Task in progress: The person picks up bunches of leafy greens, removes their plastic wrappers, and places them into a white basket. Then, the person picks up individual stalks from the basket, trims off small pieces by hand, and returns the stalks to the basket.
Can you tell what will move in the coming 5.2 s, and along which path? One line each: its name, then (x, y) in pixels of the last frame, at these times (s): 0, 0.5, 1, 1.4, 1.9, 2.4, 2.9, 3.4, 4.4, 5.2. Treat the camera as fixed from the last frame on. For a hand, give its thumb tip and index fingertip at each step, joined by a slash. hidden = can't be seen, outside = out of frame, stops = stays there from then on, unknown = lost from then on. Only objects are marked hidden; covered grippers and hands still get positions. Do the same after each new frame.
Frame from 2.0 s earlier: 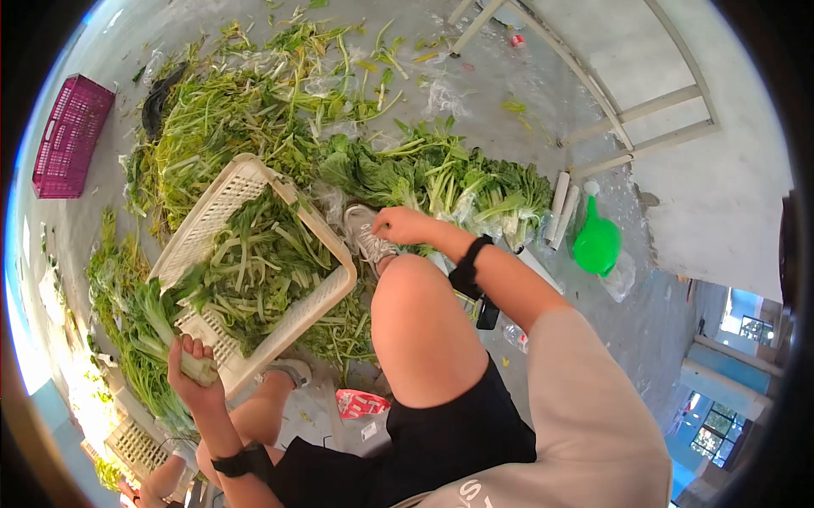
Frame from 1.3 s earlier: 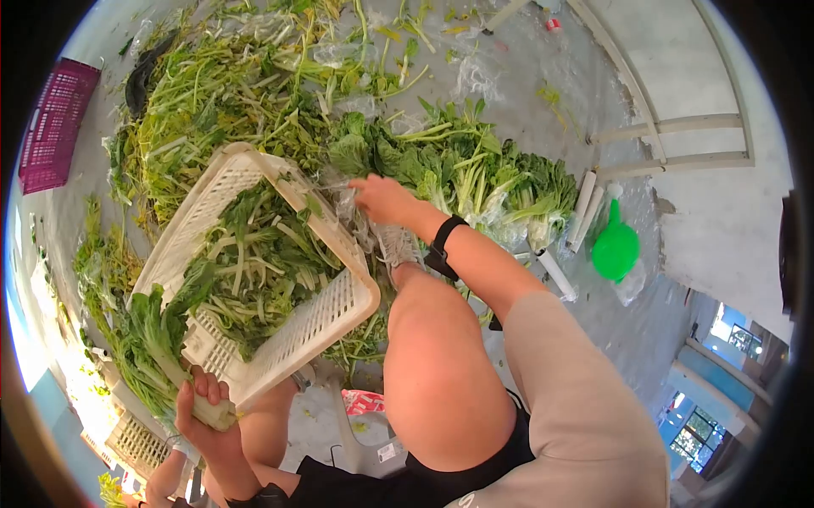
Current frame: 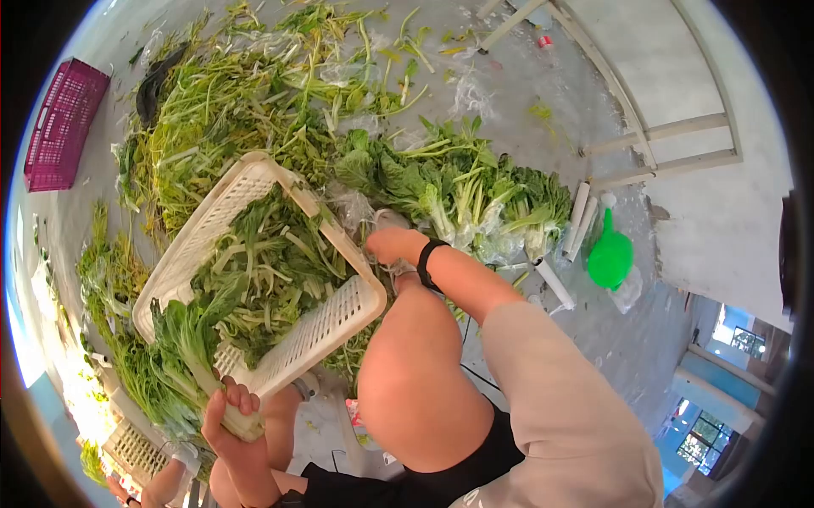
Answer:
bunch of leafy greens: (201, 368) (205, 375) (192, 372) (203, 377) (197, 406) outside outside (242, 506) (230, 481) (229, 479)
clear plastic wrapper: (352, 213) (352, 213) (353, 214) (385, 232) (456, 237) outside outside (296, 448) (320, 462) (307, 463)
left hand: (216, 391)/(217, 366) (222, 402)/(226, 388) (207, 397)/(214, 386) (223, 399)/(228, 392) (227, 425)/(220, 395) outside outside (289, 506)/(260, 494) (267, 485)/(257, 469) (267, 483)/(257, 467)
right hand: (378, 251)/(372, 250) (394, 240)/(381, 243) (364, 236)/(359, 225) (395, 236)/(391, 230) (492, 252)/(497, 235) unknown

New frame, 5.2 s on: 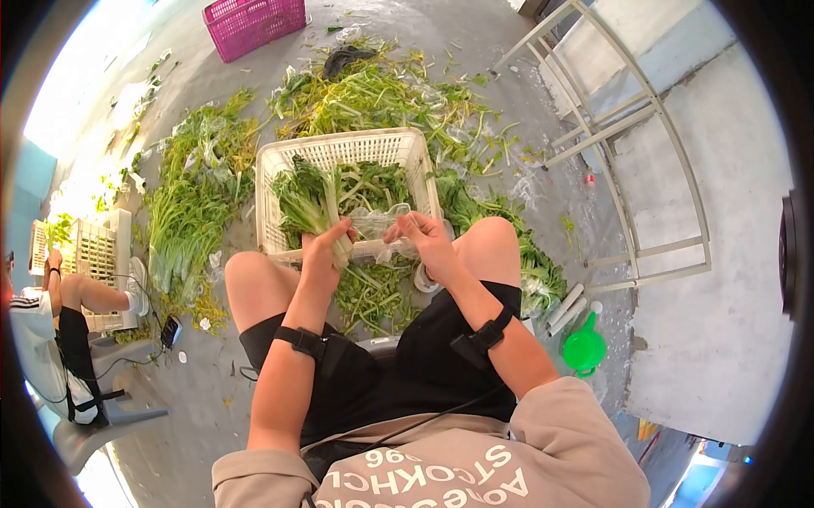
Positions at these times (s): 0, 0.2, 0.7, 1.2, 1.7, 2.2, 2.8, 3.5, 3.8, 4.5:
bunch of leafy greens: (315, 207) (317, 207) (331, 224) (347, 224) (342, 216) (340, 218) (329, 214) (345, 220) (343, 219) (365, 212)
clear plastic wrapper: (382, 229) (388, 240) (399, 234) (406, 240) (392, 230) (394, 230) (386, 231) (404, 231) (405, 232) (377, 283)
left hand: (346, 220)/(342, 216) (348, 220)/(343, 215) (363, 244)/(356, 238) (378, 246)/(370, 241) (368, 239)/(363, 229) (364, 236)/(352, 235) (354, 233)/(338, 233) (371, 241)/(356, 239) (371, 241)/(357, 239) (364, 231)/(381, 246)
right hand: (401, 217)/(394, 234) (410, 208)/(399, 227) (417, 202)/(406, 223) (420, 200)/(406, 215) (406, 211)/(394, 223) (417, 206)/(403, 214) (414, 207)/(402, 217) (427, 202)/(415, 204) (438, 199)/(422, 195) (377, 252)/(377, 268)

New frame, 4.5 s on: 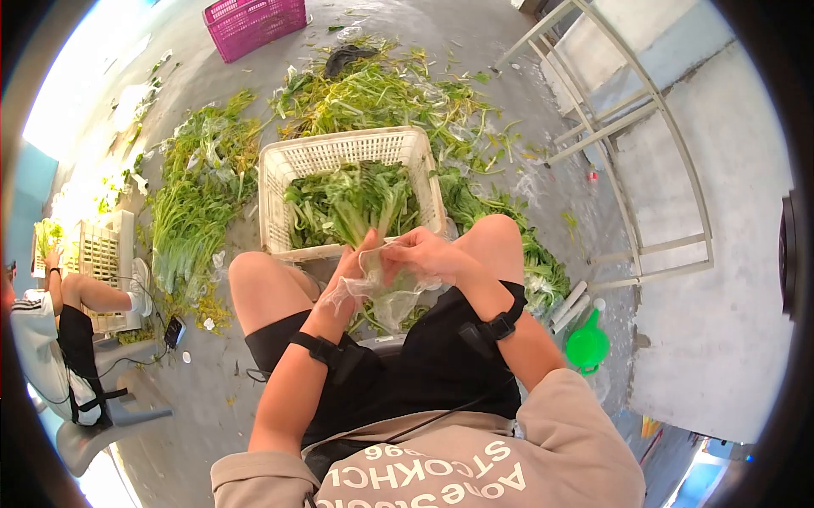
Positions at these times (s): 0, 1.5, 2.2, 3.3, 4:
bunch of leafy greens: (369, 211) (363, 213) (399, 209) stops
clear plastic wrapper: (382, 282) (376, 271) (390, 257) (389, 247) (390, 244)
left hand: (368, 230)/(385, 245) (374, 235)/(370, 232) (368, 220)/(382, 231) (364, 226)/(362, 233) (368, 224)/(368, 232)
right hand: (382, 251)/(382, 267) (375, 258)/(377, 245) (398, 244)/(396, 232) (390, 239)/(388, 231) (384, 231)/(389, 218)

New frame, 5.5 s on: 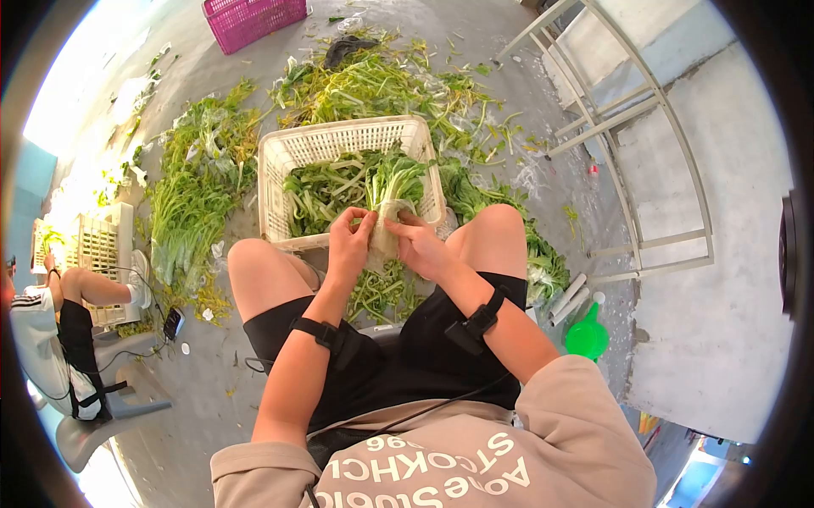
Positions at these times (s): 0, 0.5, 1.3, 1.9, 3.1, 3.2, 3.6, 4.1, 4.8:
bunch of leafy greens: (393, 197) (399, 190) (401, 198) (433, 198) (438, 194) (440, 192) (439, 192) (440, 192) (420, 198)
clear plastic wrapper: (388, 231) (385, 225) (391, 235) (413, 229) stops
left hand: (374, 211)/(374, 219) (370, 216)/(373, 220) (385, 226)/(386, 226) (398, 244)/(388, 245) (399, 234)/(394, 237) (397, 233)/(395, 237) (390, 229)/(391, 234) (389, 229)/(391, 235) (397, 231)/(395, 231)
right hand: (391, 215)/(380, 210) (380, 220)/(393, 201) (390, 221)/(378, 223) (413, 195)/(411, 201) (420, 188)/(413, 194) (423, 186)/(415, 192) (426, 184)/(418, 191) (427, 183)/(416, 190) (416, 191)/(404, 200)

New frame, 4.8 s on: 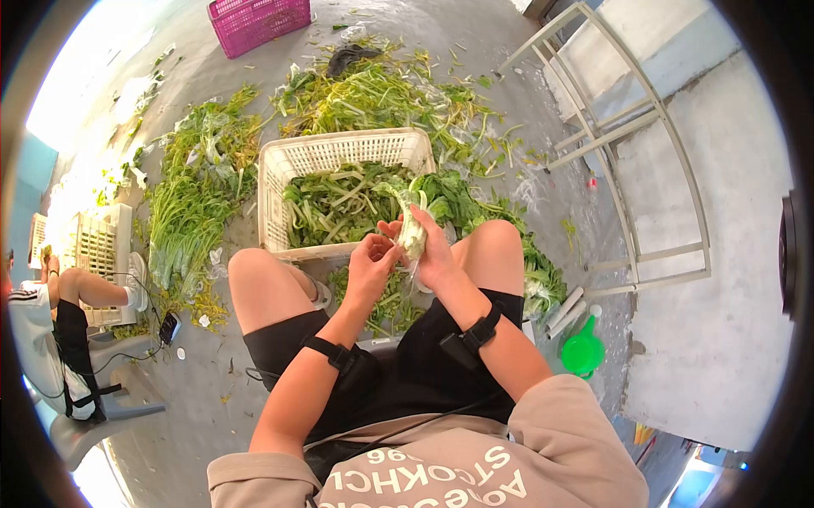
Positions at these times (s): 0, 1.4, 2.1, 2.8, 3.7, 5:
bunch of leafy greens: (421, 213) (444, 204) (415, 192) (411, 208) stops
clear plastic wrapper: (410, 241) (412, 240) (392, 221) (395, 234) stops
left hand: (398, 246)/(395, 246) (398, 247)/(398, 256) (386, 237)/(378, 249) (388, 230)/(376, 214) (391, 253)/(387, 247) (407, 251)/(390, 231)
right hand: (417, 207)/(405, 215) (415, 211)/(414, 212) (387, 226)/(385, 226) (402, 215)/(386, 224) (396, 214)/(394, 228) (392, 228)/(386, 227)

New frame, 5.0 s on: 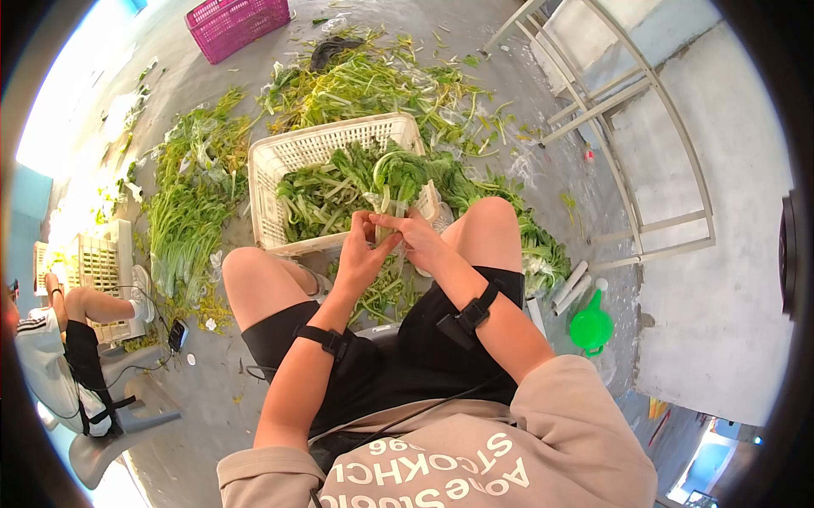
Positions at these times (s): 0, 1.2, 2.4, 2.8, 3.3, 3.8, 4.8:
bunch of leafy greens: (394, 188) (399, 189) (397, 186) (452, 142) (524, 210) (502, 234) (472, 182)
clear plastic wrapper: (387, 216) (393, 215) (389, 212) (446, 165) (523, 228) (500, 250) (473, 194)
left hand: (397, 235)/(378, 217) (384, 231)/(381, 230) (385, 234)/(363, 249) (370, 218)/(372, 237) (390, 236)/(389, 251) (402, 243)/(401, 255) (401, 245)/(402, 254)
right hand: (378, 213)/(374, 213) (382, 210)/(382, 210) (376, 223)/(379, 222) (428, 177)/(433, 178) (514, 231)/(517, 236) (494, 255)/(497, 259) (465, 201)/(470, 204)

